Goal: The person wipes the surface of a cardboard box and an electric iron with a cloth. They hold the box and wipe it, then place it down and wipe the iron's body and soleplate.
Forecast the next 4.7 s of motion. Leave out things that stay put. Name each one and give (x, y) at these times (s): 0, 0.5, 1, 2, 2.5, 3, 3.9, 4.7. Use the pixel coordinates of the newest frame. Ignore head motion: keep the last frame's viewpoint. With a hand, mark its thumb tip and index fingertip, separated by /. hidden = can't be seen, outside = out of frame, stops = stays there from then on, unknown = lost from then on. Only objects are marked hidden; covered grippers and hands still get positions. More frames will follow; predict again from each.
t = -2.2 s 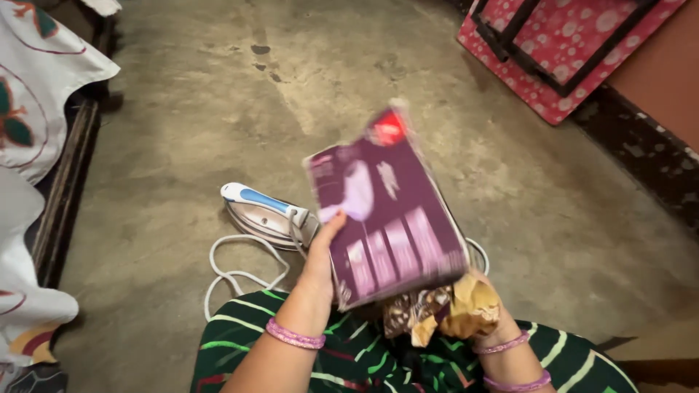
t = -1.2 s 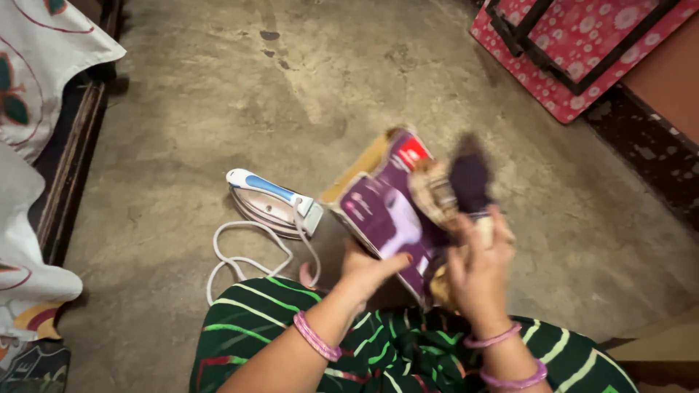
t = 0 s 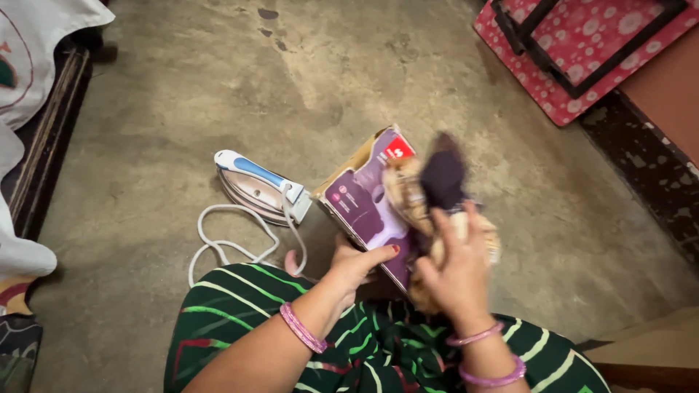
purple cardboard hair dryer box: (371, 207) (359, 186) (363, 180) (406, 204) (401, 205) (359, 179) (399, 208) (356, 174)
brown, tan and purple cloth: (439, 207) (399, 207) (422, 272) (506, 234) (447, 290) (444, 240) (488, 226) (399, 225)
left hand: (392, 249)/(380, 231) (373, 236)/(363, 224) (353, 213)/(355, 204) (375, 228)/(388, 226) (362, 221)/(377, 221) (359, 218)/(346, 210) (392, 259)/(370, 215) (362, 224)/(340, 204)
right hand: (422, 262)/(435, 213) (403, 274)/(396, 230) (437, 242)/(427, 223) (499, 241)/(505, 221) (435, 259)/(417, 245) (434, 255)/(444, 233) (479, 238)/(499, 212) (394, 282)/(399, 242)

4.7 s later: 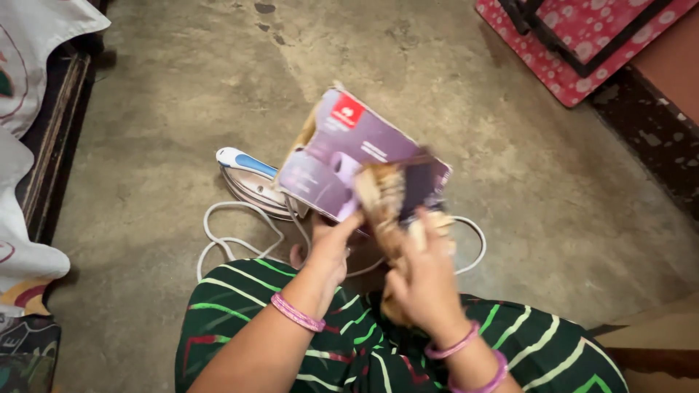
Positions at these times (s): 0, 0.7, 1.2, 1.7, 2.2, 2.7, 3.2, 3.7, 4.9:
purple cardboard hair dryer box: (358, 164) (395, 184) (419, 203) (405, 175) (408, 172) (427, 184) (419, 180) (417, 185) (445, 155)
brown, tan and purple cloth: (402, 213) (474, 260) (505, 274) (528, 232) (454, 214) (415, 291) (490, 243) (423, 277) (440, 226)
white and blue electric iron: (257, 182) (257, 182) (257, 182) (257, 182) (257, 182) (257, 182) (257, 182) (257, 182) (355, 173)
left hand: (365, 213)/(343, 194) (371, 218)/(382, 215) (335, 186)/(320, 175) (359, 197)/(364, 209) (370, 205)/(375, 221) (372, 206)/(389, 219) (372, 210)/(370, 204) (381, 213)/(373, 202) (333, 158)/(343, 177)
right hand: (399, 270)/(402, 229) (462, 235)/(453, 219) (473, 253)/(477, 224) (554, 219)/(525, 199) (431, 257)/(434, 238) (425, 234)/(398, 232) (502, 227)/(481, 216) (441, 227)/(419, 221) (450, 203)/(443, 197)

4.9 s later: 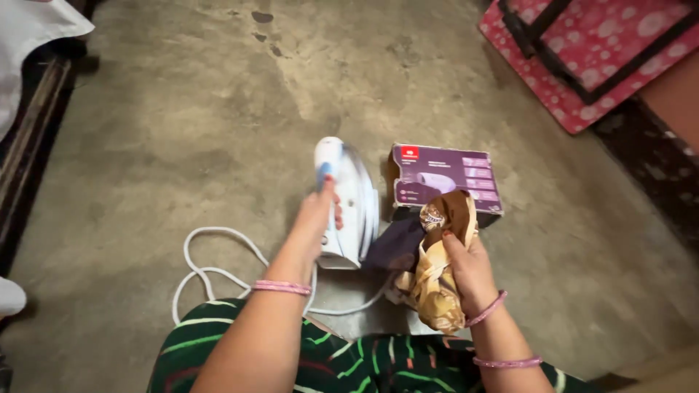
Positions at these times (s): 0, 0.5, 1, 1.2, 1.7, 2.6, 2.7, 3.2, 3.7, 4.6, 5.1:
brown, tan and purple cloth: (435, 257) (433, 260) (415, 243) (406, 258) (403, 269) (398, 273) (397, 265) (395, 271) (391, 261) (382, 255) (383, 272)
white and blue electric iron: (344, 205) (381, 246) (378, 248) (372, 250) (352, 250) (353, 247) stops
left hand: (321, 179)/(332, 199) (385, 229)/(376, 243) (388, 235)/(375, 250) (383, 235)/(371, 250) (362, 227)/(359, 245) (348, 295)/(329, 265) (347, 299)/(329, 267) (353, 295)/(336, 230) (349, 298)/(334, 227) (350, 299)/(335, 229) (353, 287)/(334, 229)
right hand: (446, 233)/(438, 225) (441, 244)/(441, 239) (405, 240)/(413, 227) (399, 257)/(394, 236) (370, 287)/(368, 271) (366, 300)/(364, 286) (370, 285)/(369, 272) (364, 302)/(363, 284) (360, 283)/(370, 251) (366, 292)/(364, 254) (361, 296)/(374, 278)

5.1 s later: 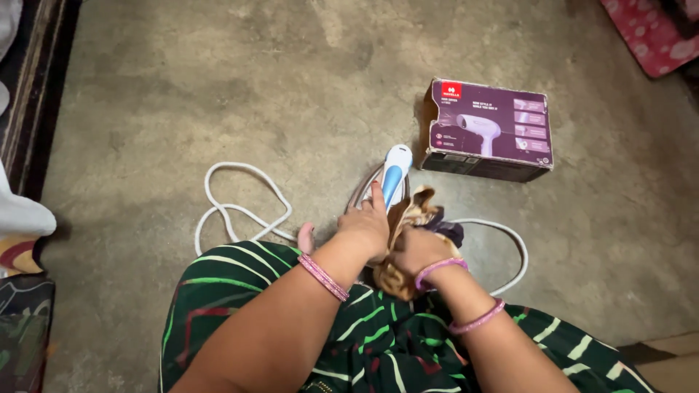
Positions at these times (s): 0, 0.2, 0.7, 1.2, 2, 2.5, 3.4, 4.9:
brown, tan and purple cloth: (417, 231) (418, 231) (425, 233) (434, 205) (423, 200) (420, 240) (425, 224) (422, 185)
white and blue electric iron: (386, 199) (388, 199) (386, 197) (387, 197) (386, 193) (390, 197) (394, 197) (384, 219)
left hand: (384, 243)/(369, 181) (378, 251)/(369, 181) (380, 252)/(369, 180) (381, 258)/(370, 180) (379, 250)/(369, 177) (375, 253)/(373, 179) (384, 249)/(380, 181) (381, 248)/(380, 217)
right hand: (391, 254)/(407, 236) (391, 255)/(400, 240) (396, 249)/(404, 237) (416, 214)/(426, 185) (400, 211)/(412, 186) (396, 269)/(404, 243) (402, 252)/(413, 225) (410, 219)/(400, 184)

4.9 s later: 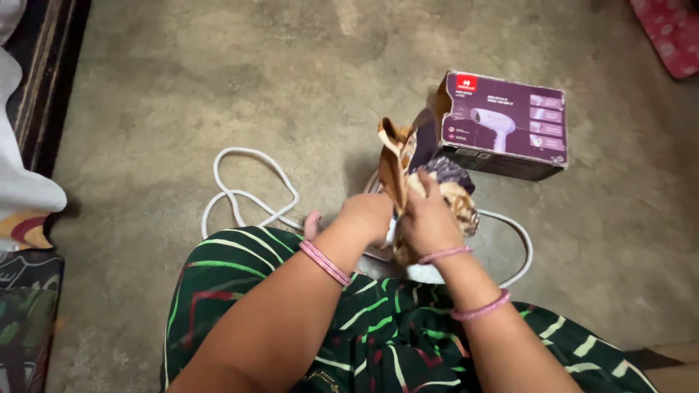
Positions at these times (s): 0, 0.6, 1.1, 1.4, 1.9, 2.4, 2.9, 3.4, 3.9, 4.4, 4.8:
brown, tan and purple cloth: (424, 180) (433, 208) (423, 229) (439, 212) (441, 233) (444, 214) (429, 226) (431, 143) (354, 167) (355, 162) (349, 186)
white and blue electric iron: (384, 213) (390, 193) (390, 189) (391, 190) (393, 189) (395, 190) (392, 187) (379, 228) (395, 196) (395, 199) (396, 204)
left hand: (380, 242)/(380, 210) (381, 250)/(370, 221) (383, 249)/(368, 216) (395, 248)/(378, 170) (383, 251)/(385, 168) (381, 238)/(386, 167) (380, 245)/(384, 165) (407, 194)/(402, 116) (372, 211)/(375, 191) (378, 201)/(374, 181) (364, 222)/(366, 217)
right hand: (410, 214)/(402, 178) (405, 227)/(410, 221) (396, 249)/(409, 248) (401, 229)/(411, 207) (396, 264)/(400, 253) (407, 225)/(411, 208) (398, 250)/(404, 236) (422, 185)/(426, 150) (378, 224)/(410, 172) (386, 232)/(414, 173) (389, 228)/(418, 172)

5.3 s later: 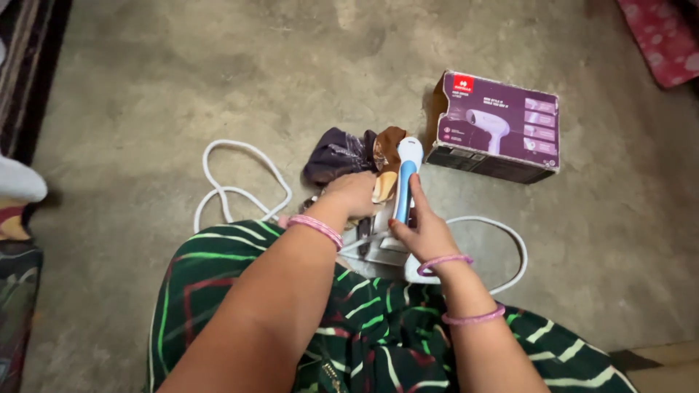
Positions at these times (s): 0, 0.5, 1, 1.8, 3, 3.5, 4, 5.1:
brown, tan and purple cloth: (355, 164) (350, 179) (350, 177) (353, 190) (360, 185) (427, 166) (414, 137) (438, 184)
white and blue electric iron: (400, 199) (399, 199) (402, 201) (403, 197) (399, 197) (384, 201) (385, 206) (397, 209)
left hand: (382, 210)/(372, 192) (371, 224)/(366, 213) (367, 228)/(371, 211) (359, 227)/(361, 214) (384, 219)/(379, 210) (427, 161)/(417, 148) (423, 138)/(402, 142) (416, 151)/(408, 156)
right hand: (393, 225)/(416, 175) (394, 225)/(417, 175) (397, 226)/(419, 174) (401, 220)/(420, 168) (397, 220)/(411, 171) (423, 201)/(426, 158) (402, 157)/(407, 124) (463, 196)/(472, 177)

